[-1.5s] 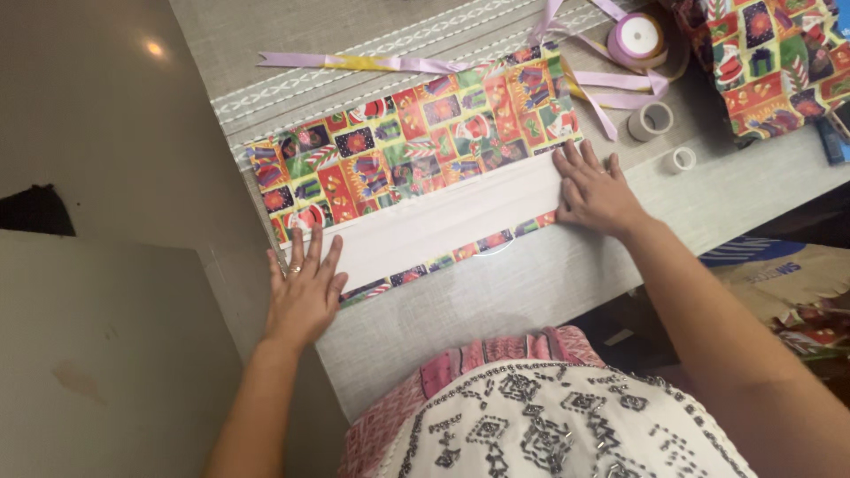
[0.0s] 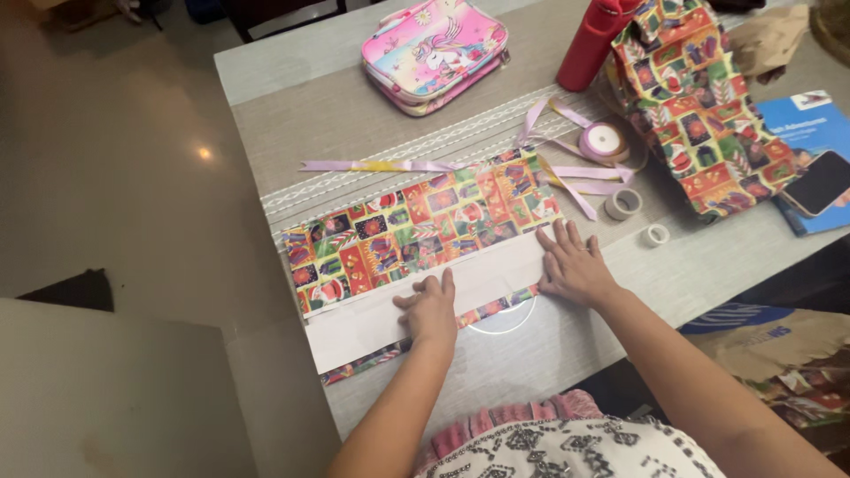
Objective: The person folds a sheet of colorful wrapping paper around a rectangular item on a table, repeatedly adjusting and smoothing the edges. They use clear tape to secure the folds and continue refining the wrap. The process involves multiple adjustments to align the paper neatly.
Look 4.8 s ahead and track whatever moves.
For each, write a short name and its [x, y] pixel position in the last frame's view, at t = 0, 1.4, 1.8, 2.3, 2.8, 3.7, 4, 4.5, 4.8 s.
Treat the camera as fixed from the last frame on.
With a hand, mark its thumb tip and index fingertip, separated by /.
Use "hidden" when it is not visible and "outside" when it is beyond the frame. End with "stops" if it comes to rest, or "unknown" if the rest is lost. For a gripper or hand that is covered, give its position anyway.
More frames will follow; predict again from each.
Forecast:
colorful Christmas wrapping paper sheet: [425, 263] [432, 260] [439, 250] [442, 251] [441, 254] [456, 252] [441, 253] stops
left hand: [436, 308]/[444, 270] [437, 301]/[451, 262] [440, 295]/[436, 261] [459, 306]/[437, 272] [401, 313]/[373, 287] [406, 315]/[370, 289] [476, 282]/[459, 250] [429, 283]/[408, 257] [375, 300]/[344, 280]
right hand: [547, 266]/[542, 230] [527, 267]/[538, 224] [461, 289]/[450, 253] [460, 295]/[445, 260] [464, 297]/[447, 261] [485, 289]/[466, 253] [468, 302]/[460, 252] [499, 268]/[490, 230] [553, 246]/[549, 209]

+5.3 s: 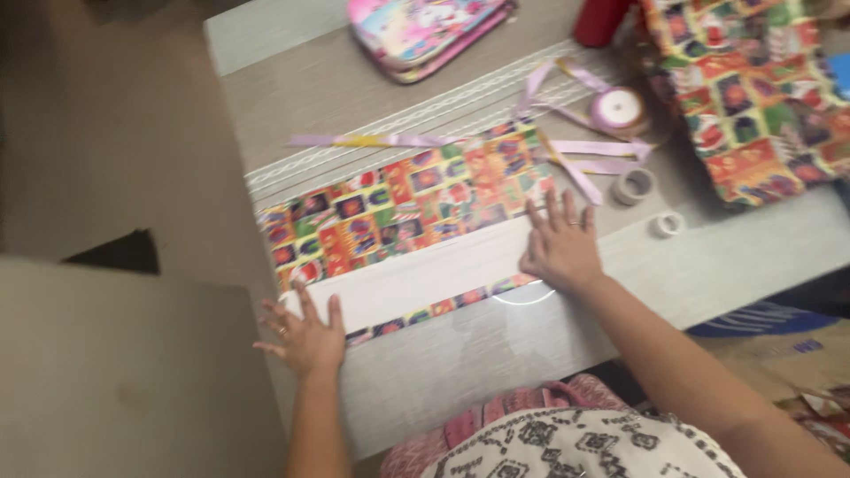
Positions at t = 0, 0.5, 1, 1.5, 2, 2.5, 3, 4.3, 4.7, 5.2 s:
colorful Christmas wrapping paper sheet: [418, 234] [418, 235] [412, 248] [406, 251] [415, 248] [424, 246] [432, 253] [426, 250] [433, 250] [437, 243]
left hand: [335, 301]/[294, 284] [334, 338]/[316, 297] [329, 367]/[314, 312] [294, 320]/[296, 312] [282, 293]/[279, 307] [294, 302]/[290, 298] [343, 288]/[340, 280] [452, 274]/[439, 270] [446, 256]/[432, 244] [436, 248]/[427, 228]
right hand: [532, 244]/[531, 200] [577, 262]/[549, 205] [595, 286]/[540, 228] [570, 241]/[554, 225] [546, 206]/[562, 215] [557, 212]/[565, 212] [570, 218]/[581, 217] [572, 232]/[571, 232] [568, 227]/[587, 231] [570, 226]/[588, 217]

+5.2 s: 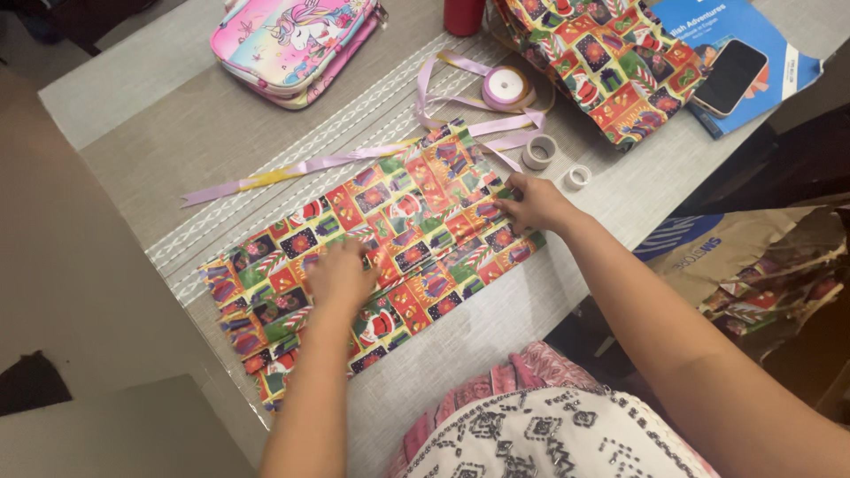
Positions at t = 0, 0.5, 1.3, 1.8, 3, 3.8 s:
left hand: [378, 269]/[363, 252] [464, 263]/[463, 231] [457, 270]/[466, 236] [457, 269]/[464, 237] [461, 267]/[458, 236] [236, 341]/[247, 334]
right hand: [496, 209]/[508, 197] [498, 213]/[511, 200] [496, 213]/[510, 193] [478, 262]/[473, 224] [478, 267]/[463, 225] [458, 278]/[432, 242]

